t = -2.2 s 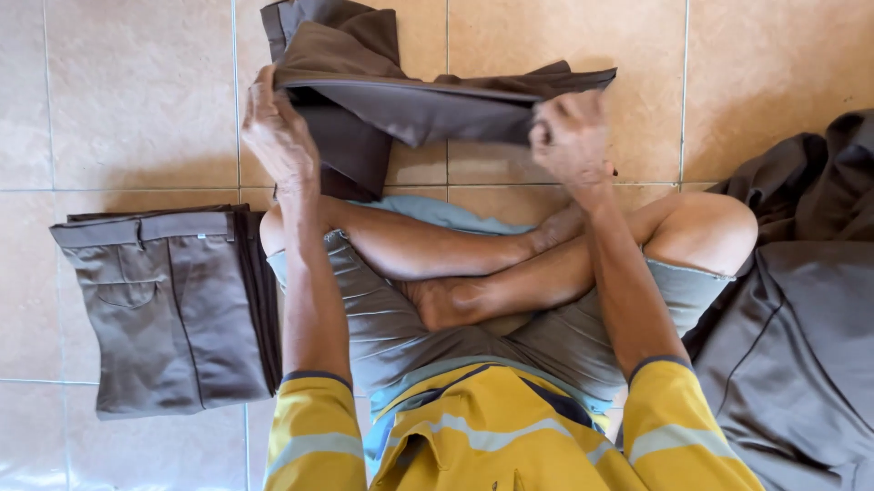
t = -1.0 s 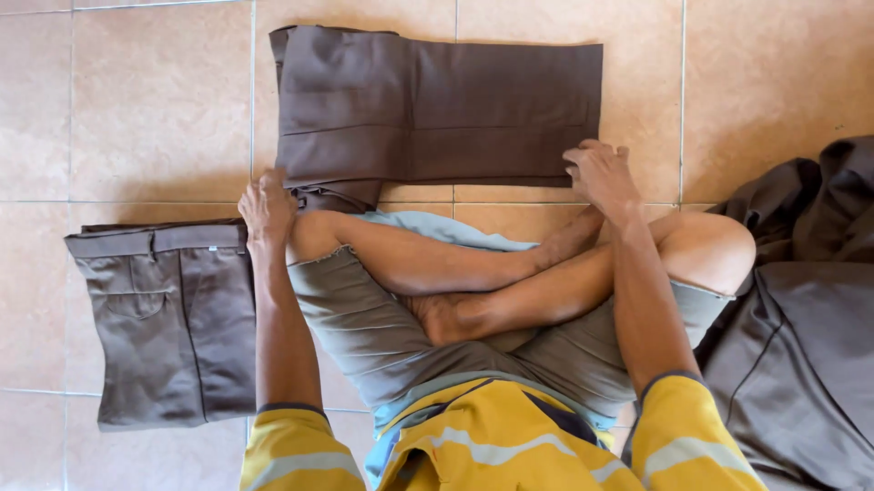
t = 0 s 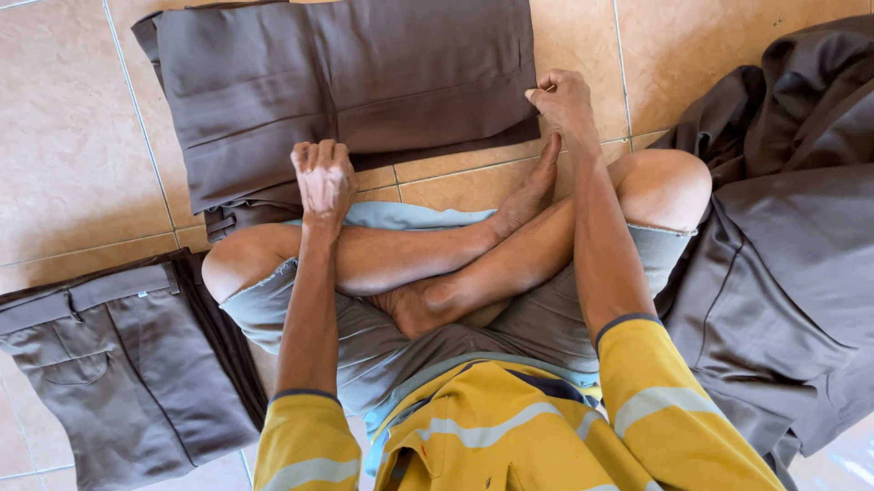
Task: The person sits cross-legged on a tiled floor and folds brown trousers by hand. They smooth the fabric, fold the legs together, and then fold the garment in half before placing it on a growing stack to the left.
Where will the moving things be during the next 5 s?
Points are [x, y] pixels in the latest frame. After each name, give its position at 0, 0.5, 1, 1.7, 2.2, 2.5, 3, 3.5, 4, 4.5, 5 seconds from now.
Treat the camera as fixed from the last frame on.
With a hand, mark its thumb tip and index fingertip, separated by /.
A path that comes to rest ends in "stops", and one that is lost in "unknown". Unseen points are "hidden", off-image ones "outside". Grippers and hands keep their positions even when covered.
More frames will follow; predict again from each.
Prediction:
brown trousers: [341, 89] [356, 94] [360, 92] [351, 102] [387, 97] [397, 97] [343, 110] [380, 105] [388, 104] [373, 108] [367, 109]
left hand: [336, 165]/[343, 167] [350, 175]/[350, 177] [342, 172]/[346, 170] [361, 176]/[355, 174] [362, 172]/[356, 170] [364, 176]/[360, 174] [363, 178]/[358, 175] [369, 177]/[363, 174] [384, 179]/[375, 171] [376, 171]/[370, 172] [348, 161]/[319, 131]
right hand: [530, 97]/[540, 103] [546, 101]/[553, 100] [548, 82]/[559, 95] [525, 56]/[529, 69] [595, 67]/[614, 52] [564, 91]/[585, 68] [498, 71]/[494, 65] [557, 78]/[594, 49] [453, 142]/[459, 127] [477, 84]/[476, 71] [557, 63]/[577, 68]

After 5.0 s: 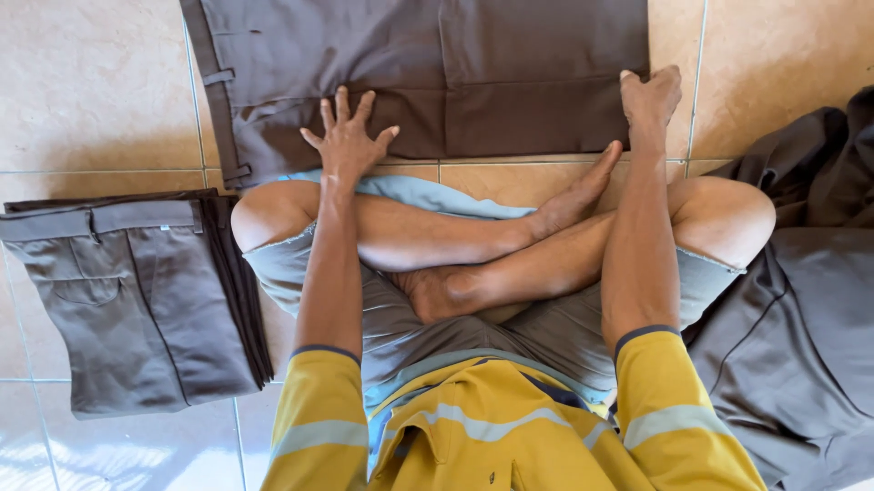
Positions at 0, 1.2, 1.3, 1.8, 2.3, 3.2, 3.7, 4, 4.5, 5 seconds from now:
brown trousers: [423, 79] [393, 60] [396, 48] [400, 56] [405, 57] [417, 71] [377, 35] [406, 44] [431, 56] [435, 62]
left hand: [395, 130]/[370, 94] [439, 44]/[412, 22] [400, 44]/[374, 28] [401, 102]/[396, 98] [413, 96]/[408, 95] [441, 135]/[448, 133] [444, 157]/[446, 152] [472, 144]/[480, 151] [333, 112]/[327, 121] [352, 134]/[330, 130]
right hand: [630, 67]/[649, 76] [623, 58]/[621, 73] [611, 58]/[616, 72] [598, 61]/[619, 64] [615, 74]/[624, 73] outside [436, 72]/[455, 71] [511, 86]/[529, 83] [538, 89]/[544, 107] [538, 91]/[543, 102]

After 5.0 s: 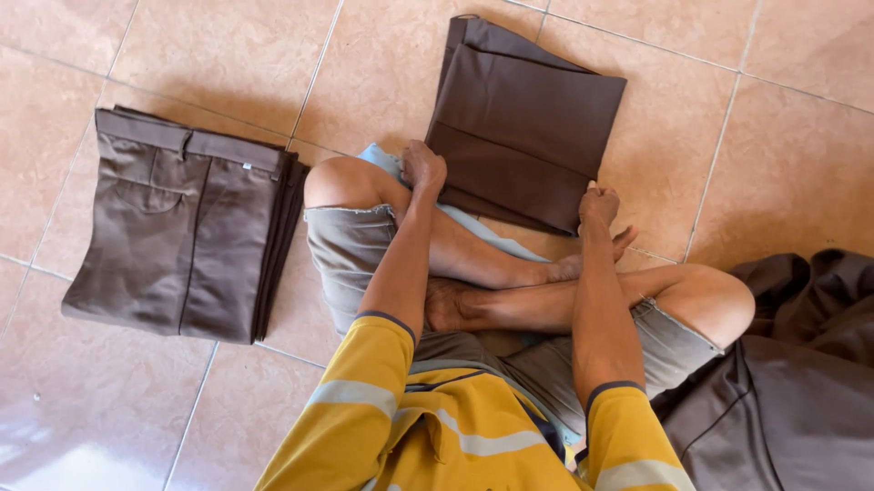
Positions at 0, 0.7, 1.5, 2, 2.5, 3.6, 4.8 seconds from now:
brown trousers: [522, 131] [527, 122] [524, 126] [516, 121] [456, 35] [534, 126] [560, 141]
left hand: [436, 160]/[421, 151] [482, 171]/[466, 132] [449, 133]/[411, 121] [459, 97]/[438, 79] [574, 13]/outside [501, 210]/[500, 208] [513, 204]/[504, 210]
right hand: [592, 181]/[592, 191] [503, 147]/[521, 118] [595, 174]/[601, 181] [599, 174]/[597, 179] [616, 192]/[614, 178] [550, 194]/[564, 201] [589, 182]/[612, 163]

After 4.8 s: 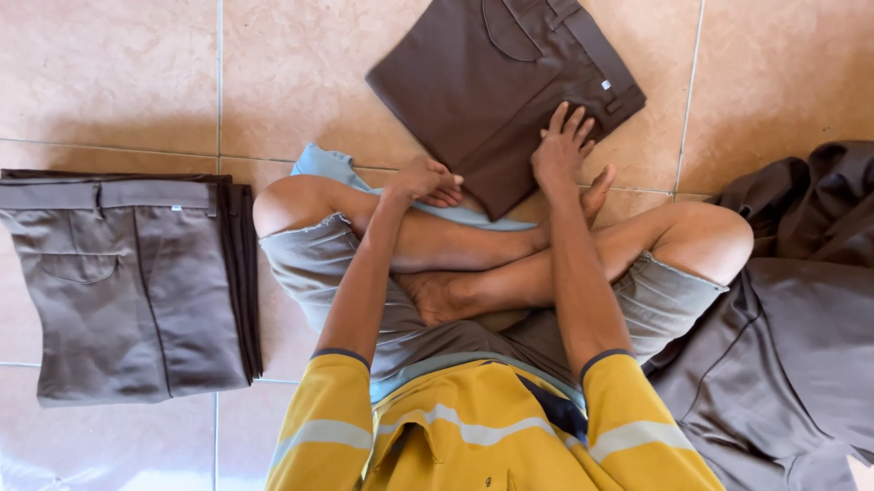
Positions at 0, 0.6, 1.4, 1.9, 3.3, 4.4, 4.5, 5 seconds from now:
brown trousers: [503, 93] [493, 73] [500, 74] [460, 98] [462, 87] [476, 87] stops
left hand: [465, 181]/[458, 187] [376, 83]/[364, 91] [538, 159]/[505, 105] [459, 143]/[441, 121] [469, 157]/[430, 106] [426, 121]/[391, 80] [427, 134]/[407, 93] [435, 154]/[416, 110]
right hand: [544, 133]/[565, 106] [501, 221]/[495, 211] [496, 211]/[493, 215] [452, 217]/[447, 206] [471, 143]/[502, 104] [552, 131]/[576, 122] [548, 123]/[584, 113] [524, 137]/[559, 115]

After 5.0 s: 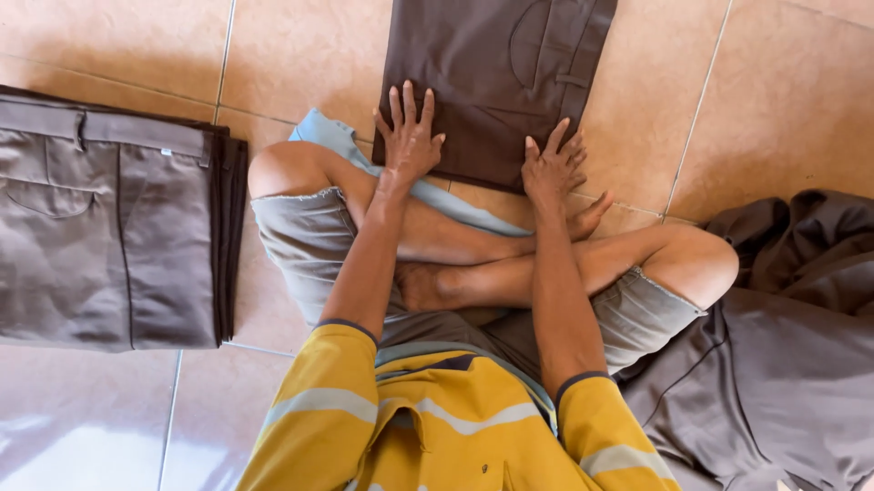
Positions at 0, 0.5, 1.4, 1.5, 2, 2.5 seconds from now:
brown trousers: [492, 79] [495, 80] [455, 126] [405, 139] outside [69, 246]
left hand: [441, 139]/[430, 91] [403, 89]/[375, 82] [369, 136]/[351, 116] [312, 152]/[290, 138] outside [110, 332]/[113, 349]
right hand: [532, 136]/[568, 120] [567, 117]/[575, 135] [549, 106]/[557, 108] [503, 93]/[510, 97] outside [144, 151]/[105, 125]

